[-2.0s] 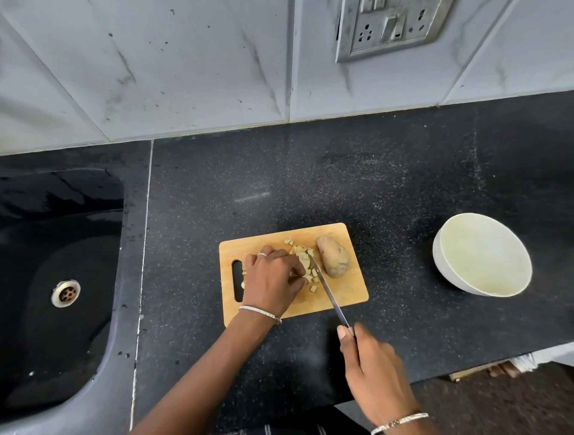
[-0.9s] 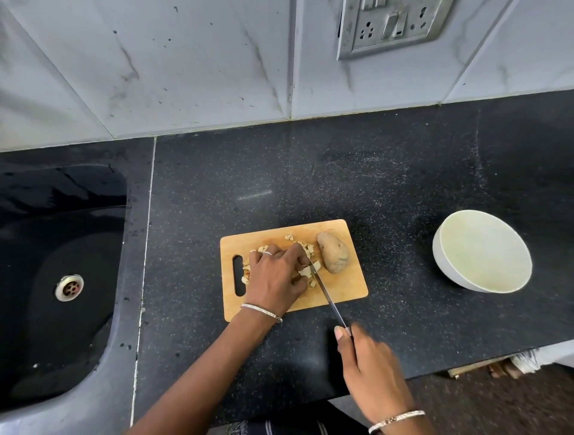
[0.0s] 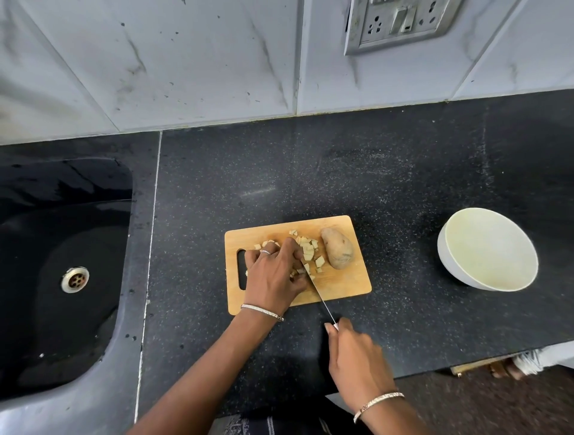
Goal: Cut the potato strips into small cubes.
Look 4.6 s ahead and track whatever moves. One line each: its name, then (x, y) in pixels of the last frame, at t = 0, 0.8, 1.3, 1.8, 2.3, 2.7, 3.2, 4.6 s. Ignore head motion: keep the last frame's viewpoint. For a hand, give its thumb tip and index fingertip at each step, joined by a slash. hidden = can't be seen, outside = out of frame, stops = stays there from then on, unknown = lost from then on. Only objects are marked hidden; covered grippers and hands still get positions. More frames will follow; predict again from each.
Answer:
steel kitchen knife: (327, 309) (327, 306) (326, 308) (354, 305) (349, 310) (344, 306) (350, 304) (351, 305)
pile of cut potato pieces: (303, 256) (301, 256) (303, 255) (291, 257) (297, 254) (298, 252) (299, 253) (305, 258)
left hand: (300, 276)/(298, 256) (299, 272)/(290, 254) (293, 268)/(290, 251) (316, 255)/(325, 249) (317, 269)/(313, 264) (313, 272)/(310, 268) (319, 267)/(316, 256) (297, 263)/(302, 259)
right hand: (328, 322)/(333, 331) (333, 322)/(337, 332) (334, 321)/(341, 350) (365, 335)/(365, 353) (357, 329)/(360, 348) (350, 322)/(354, 346) (355, 321)/(356, 343) (354, 319)/(360, 338)

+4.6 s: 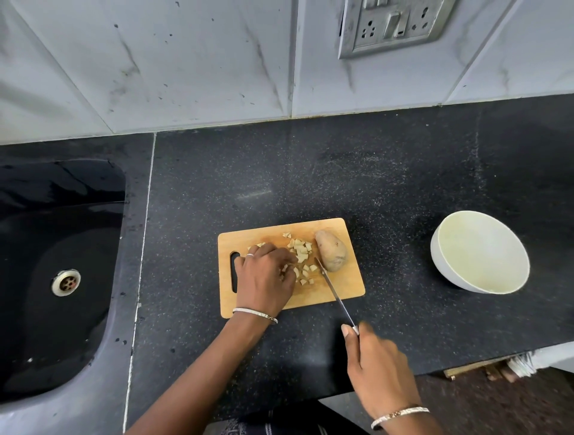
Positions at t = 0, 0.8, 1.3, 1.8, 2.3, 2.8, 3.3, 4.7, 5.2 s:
steel kitchen knife: (343, 308) (334, 310) (334, 306) (336, 307) (339, 304) (337, 308) (336, 304) (340, 299) (337, 297)
pile of cut potato pieces: (298, 260) (293, 257) (296, 256) (298, 256) (297, 257) (296, 259) (296, 262) (288, 270) (295, 263)
left hand: (290, 265)/(295, 261) (290, 258)/(295, 254) (299, 254)/(296, 252) (303, 256)/(298, 252) (303, 259)/(298, 249) (305, 262)/(296, 253) (305, 263)/(297, 255) (285, 244)/(288, 239) (300, 250)/(295, 241)
right hand: (346, 322)/(352, 341) (335, 327)/(344, 339) (335, 320)/(338, 335) (337, 324)/(344, 342) (343, 324)/(348, 341) (339, 324)/(344, 339) (339, 325)/(343, 340) (342, 317)/(350, 336) (338, 314)/(347, 332)

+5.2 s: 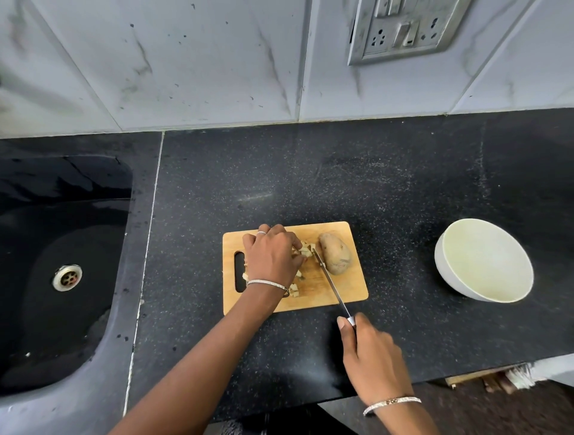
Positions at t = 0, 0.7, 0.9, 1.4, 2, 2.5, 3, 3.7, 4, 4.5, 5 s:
steel kitchen knife: (341, 300) (336, 300) (334, 300) (325, 300) (339, 290) (337, 316) (336, 309) (351, 307) (349, 308) (340, 312) (346, 306)
pile of cut potato pieces: (299, 265) (298, 268) (297, 267) (297, 266) (294, 265) (290, 269) (291, 269) (276, 263) (291, 266) (286, 264) (291, 266)
left hand: (305, 252)/(299, 243) (305, 253)/(302, 245) (301, 251)/(301, 245) (302, 249)/(300, 247) (287, 246)/(288, 239) (288, 247)/(287, 246) (304, 261)/(306, 247) (323, 272)/(314, 261) (305, 265)/(306, 257) (310, 265)/(309, 262) (302, 263)/(300, 261)
right hand: (342, 317)/(350, 336) (335, 313)/(344, 332) (334, 313)/(342, 331) (325, 312)/(331, 325) (337, 300)/(342, 309) (339, 327)/(345, 341) (337, 323)/(347, 346) (352, 327)/(360, 349) (350, 327)/(358, 346) (342, 326)/(350, 346) (347, 323)/(357, 343)

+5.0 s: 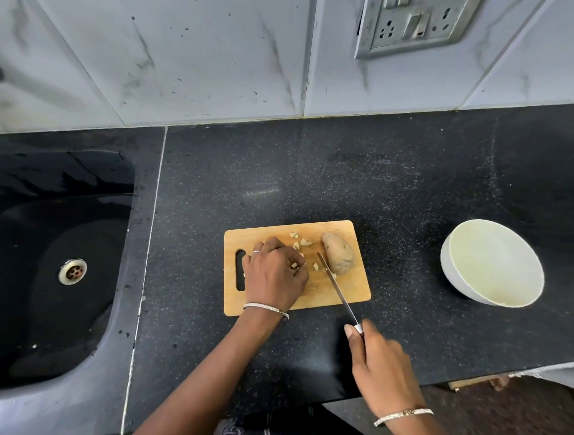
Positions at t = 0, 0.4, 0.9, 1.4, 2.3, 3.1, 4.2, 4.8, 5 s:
steel kitchen knife: (348, 308) (332, 311) (344, 302) (337, 302) (334, 307) (348, 309) (338, 298) (337, 291) (333, 292)
left hand: (303, 262)/(302, 260) (293, 240)/(294, 234) (298, 244)/(296, 244) (300, 251)/(302, 245) (298, 249)/(296, 252) (311, 239)/(312, 233) (302, 249)/(303, 242) (311, 252)/(300, 240) (307, 251)/(302, 241)
right hand: (348, 325)/(358, 345) (333, 327)/(340, 340) (344, 319)/(354, 336) (338, 320)/(347, 338) (334, 321)/(341, 341) (347, 324)/(358, 342) (338, 313)/(350, 337) (336, 306)/(342, 326) (332, 306)/(338, 326)

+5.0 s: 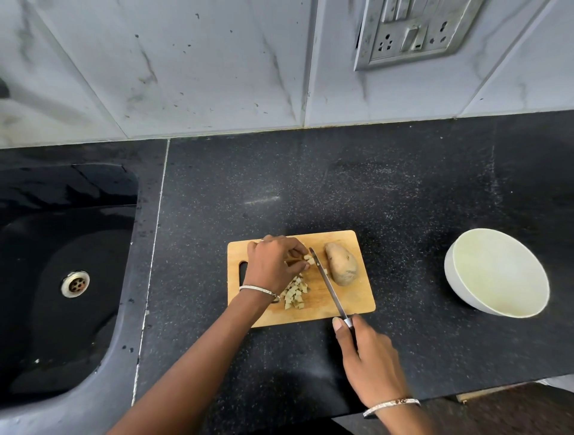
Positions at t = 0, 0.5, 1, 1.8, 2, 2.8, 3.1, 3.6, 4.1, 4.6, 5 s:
steel kitchen knife: (338, 304) (335, 303) (335, 301) (341, 310) (341, 296) (339, 304) (325, 306) (355, 313) (324, 322) (303, 333) (298, 333)
pile of cut potato pieces: (293, 285) (294, 285) (295, 285) (294, 284) (292, 283) (279, 277) (285, 282) (283, 281) (277, 278) (274, 280) (271, 279)
left hand: (310, 262)/(305, 252) (308, 265)/(306, 258) (306, 262)/(305, 254) (301, 256)/(297, 250) (300, 248)/(299, 235) (257, 248)/(265, 241) (298, 285)/(304, 267) (288, 262)/(289, 253) (246, 278)/(247, 257) (263, 286)/(260, 267) (260, 282)/(260, 262)
right hand: (337, 319)/(344, 339) (335, 316)/(339, 331) (333, 314)/(334, 319) (342, 322)/(350, 328) (340, 310)/(347, 325) (337, 319)/(351, 335) (322, 315)/(335, 326) (356, 325)/(378, 344) (326, 337)/(330, 357) (297, 350)/(303, 372) (293, 349)/(299, 368)

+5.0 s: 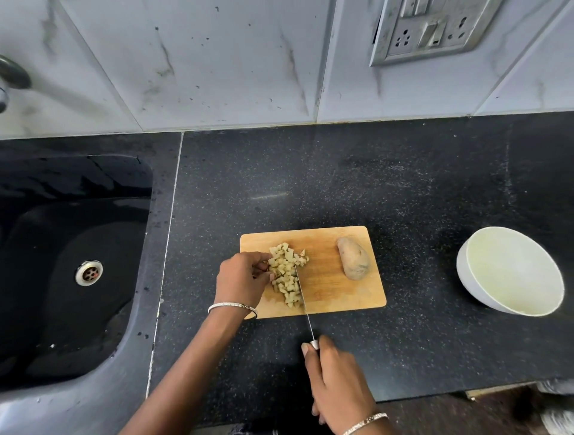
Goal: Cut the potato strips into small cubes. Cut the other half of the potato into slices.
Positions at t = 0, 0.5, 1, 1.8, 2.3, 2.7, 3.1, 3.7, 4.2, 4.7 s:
steel kitchen knife: (310, 325) (347, 306) (406, 284) (366, 289) (360, 281) (355, 287) (355, 291) (388, 318) (359, 286) (351, 287)
unpeeled potato half: (352, 257) (352, 257) (355, 256) (334, 264) (333, 264) (334, 266) stops
left hand: (272, 274)/(272, 255) (274, 250)/(276, 255) (370, 276)/(357, 231) (343, 279)/(347, 252) (342, 281)/(342, 245) (342, 279)/(343, 247) (341, 275)/(358, 258) (342, 283)/(349, 259) (340, 281)/(343, 258) (335, 273)/(355, 250)
right hand: (305, 340)/(311, 359) (346, 328)/(355, 342) (410, 303)/(390, 317) (371, 302)/(364, 315) (364, 290)/(363, 305) (358, 297)/(358, 302) (356, 299)/(361, 303) (396, 339)/(391, 352) (358, 295)/(360, 308) (350, 293)/(355, 298)

